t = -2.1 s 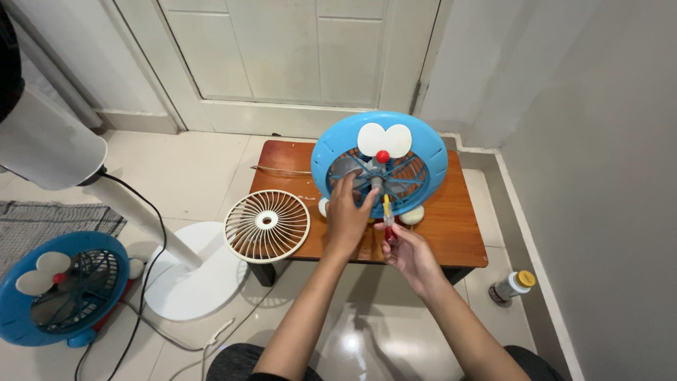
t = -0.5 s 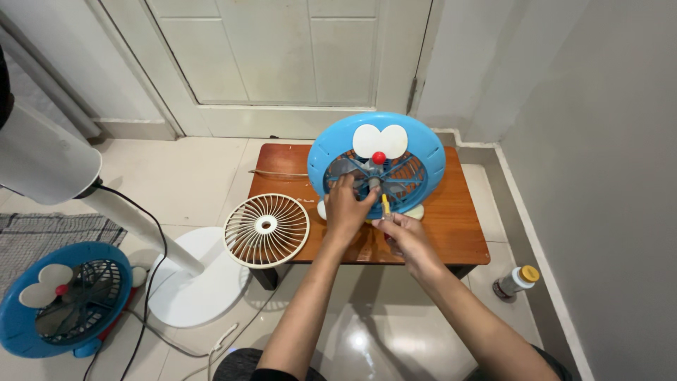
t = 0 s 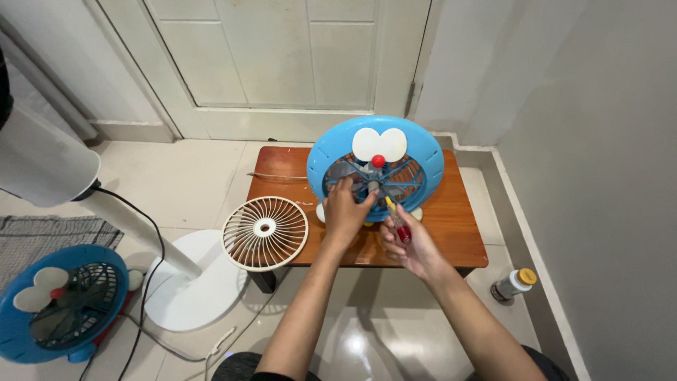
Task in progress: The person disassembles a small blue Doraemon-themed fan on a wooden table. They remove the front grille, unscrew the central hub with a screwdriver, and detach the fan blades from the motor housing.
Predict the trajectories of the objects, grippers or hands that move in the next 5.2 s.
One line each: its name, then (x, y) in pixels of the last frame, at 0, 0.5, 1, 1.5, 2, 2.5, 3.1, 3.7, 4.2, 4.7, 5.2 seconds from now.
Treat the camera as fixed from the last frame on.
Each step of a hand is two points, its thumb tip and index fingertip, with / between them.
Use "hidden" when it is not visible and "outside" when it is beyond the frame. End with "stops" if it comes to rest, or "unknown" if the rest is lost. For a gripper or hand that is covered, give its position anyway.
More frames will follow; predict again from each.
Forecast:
right hand: (401, 206)/(392, 227) (397, 208)/(386, 218) (397, 205)/(383, 216) (392, 211)/(381, 217) (385, 213)/(380, 222) (386, 206)/(376, 218) (389, 210)/(382, 221) (380, 215)/(384, 225) (399, 207)/(385, 219) (395, 205)/(387, 217) (385, 208)/(382, 223)

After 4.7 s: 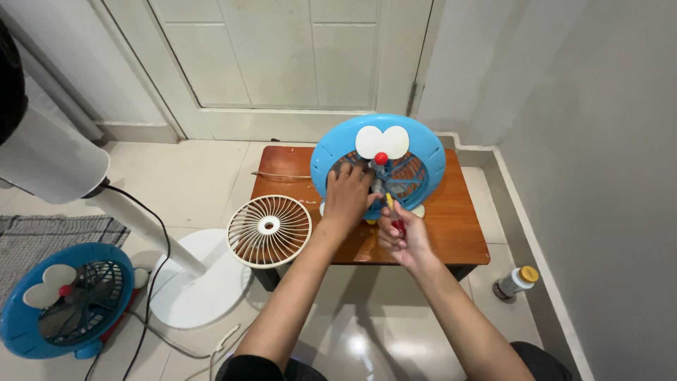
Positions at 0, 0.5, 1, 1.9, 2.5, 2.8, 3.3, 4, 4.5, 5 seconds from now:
red and yellow screwdriver: (395, 215) (391, 214) (388, 200) (395, 215) (397, 209) (404, 220) (396, 206) (398, 207) (403, 217) (399, 207)
right hand: (397, 202)/(389, 214) (388, 205)/(385, 220) (386, 217)/(392, 213) (396, 203)/(390, 214) (387, 210)/(393, 216) (404, 205)/(393, 214) (394, 205)/(389, 215) (407, 207)/(397, 215) (403, 204)/(393, 208) (401, 214)/(404, 197)

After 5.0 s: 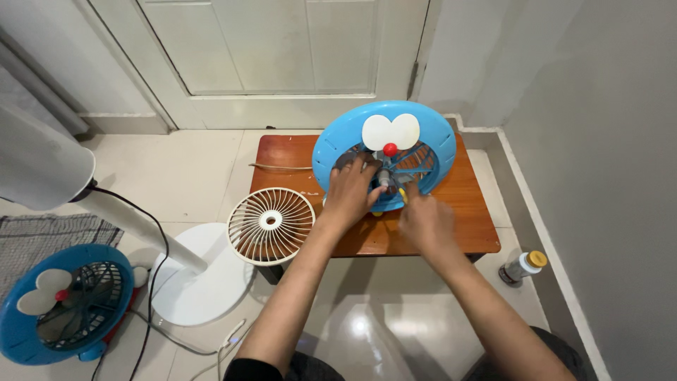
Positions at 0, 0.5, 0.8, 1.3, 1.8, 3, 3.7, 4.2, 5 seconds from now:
red and yellow screwdriver: (404, 198) (405, 213) (406, 213) (402, 195) (409, 211) (404, 194) stops
right hand: (406, 206)/(410, 187) (404, 197)/(395, 205) (409, 196)/(398, 198) (400, 203)/(410, 184) (406, 195)/(399, 190) (409, 205)/(398, 173) (395, 197)/(404, 174) (402, 199)/(400, 168) (397, 199)/(396, 166)

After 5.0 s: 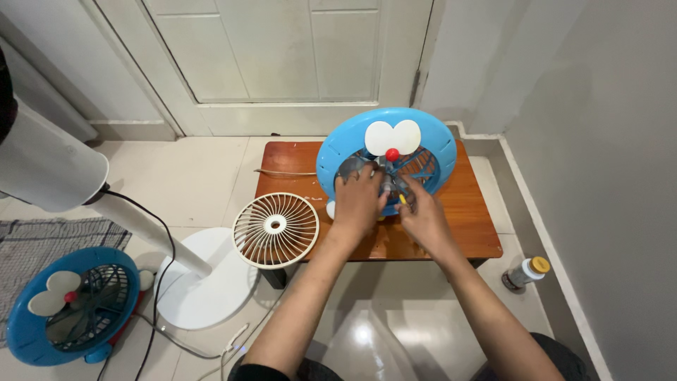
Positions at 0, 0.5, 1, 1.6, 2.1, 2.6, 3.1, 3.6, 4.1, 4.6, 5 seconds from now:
red and yellow screwdriver: (403, 200) (406, 203) (404, 201) (405, 200) (407, 200) (408, 200) (412, 199) (409, 201) (409, 217) (407, 217) (404, 207)
right hand: (401, 204)/(400, 172) (404, 208)/(400, 176) (398, 205)/(405, 175) (406, 201)/(401, 172) (407, 208)/(398, 177) (401, 209)/(398, 179) (410, 207)/(398, 178) (403, 204)/(400, 175) (398, 200)/(400, 182) (404, 207)/(402, 184) (396, 208)/(399, 192)

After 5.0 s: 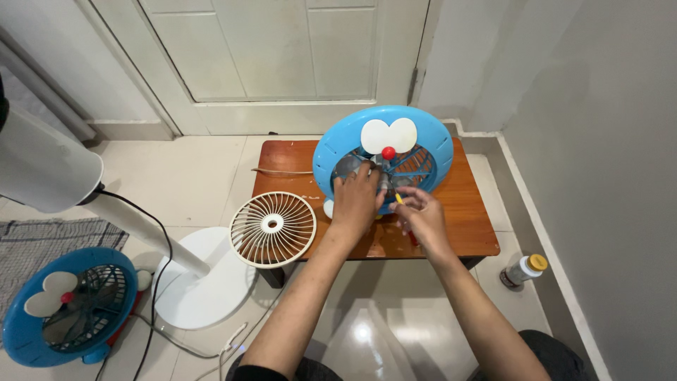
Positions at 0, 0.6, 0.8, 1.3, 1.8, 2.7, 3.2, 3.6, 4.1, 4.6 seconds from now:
red and yellow screwdriver: (402, 205) (403, 210) (403, 210) (407, 203) (411, 212) (342, 243) (352, 246) (377, 246) (479, 232) (492, 233)
left hand: (383, 193)/(376, 173) (384, 195)/(378, 174) (384, 195)/(378, 174) (384, 196)/(379, 174) (385, 196)/(378, 174) (309, 239)/(311, 231) (322, 236)/(321, 229) (333, 236)/(329, 231) (447, 227)/(447, 225) (469, 217)/(471, 214)
right hand: (393, 206)/(397, 190) (393, 210)/(396, 180) (393, 210)/(397, 179) (401, 210)/(398, 181) (407, 219)/(400, 190) (338, 253)/(327, 230) (346, 252)/(338, 228) (372, 252)/(363, 227) (470, 228)/(468, 217) (485, 230)/(482, 218)

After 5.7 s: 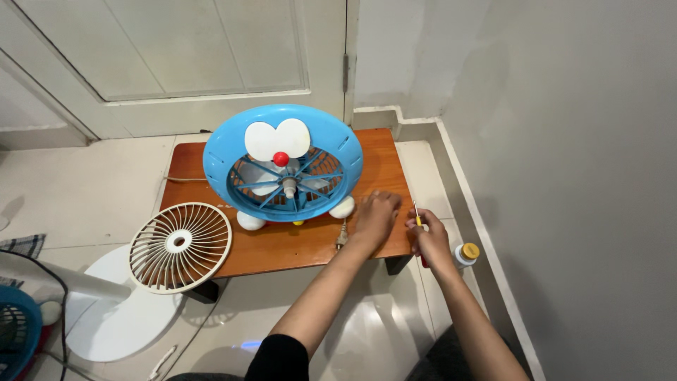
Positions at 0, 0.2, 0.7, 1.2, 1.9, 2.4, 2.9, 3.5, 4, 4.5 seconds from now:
red and yellow screwdriver: (419, 226) (419, 228) (373, 228) (293, 245) (294, 231) (295, 232) (295, 230) (299, 228) (299, 225) (311, 211)
left hand: (397, 212)/(397, 207) (395, 214)/(394, 206) (309, 220)/(305, 214) (255, 198)/(251, 177) (258, 196)/(261, 184) (259, 194)/(260, 186) (260, 196)/(261, 187) (260, 194)/(261, 187) (261, 193)/(260, 188) (259, 200)/(264, 189)
right hand: (412, 225)/(411, 214) (413, 231)/(410, 216) (367, 227)/(365, 217) (286, 221)/(280, 238) (289, 215)/(285, 230) (292, 215)/(285, 229) (292, 214)/(286, 228) (298, 210)/(288, 225) (302, 210)/(295, 224) (315, 201)/(311, 217)

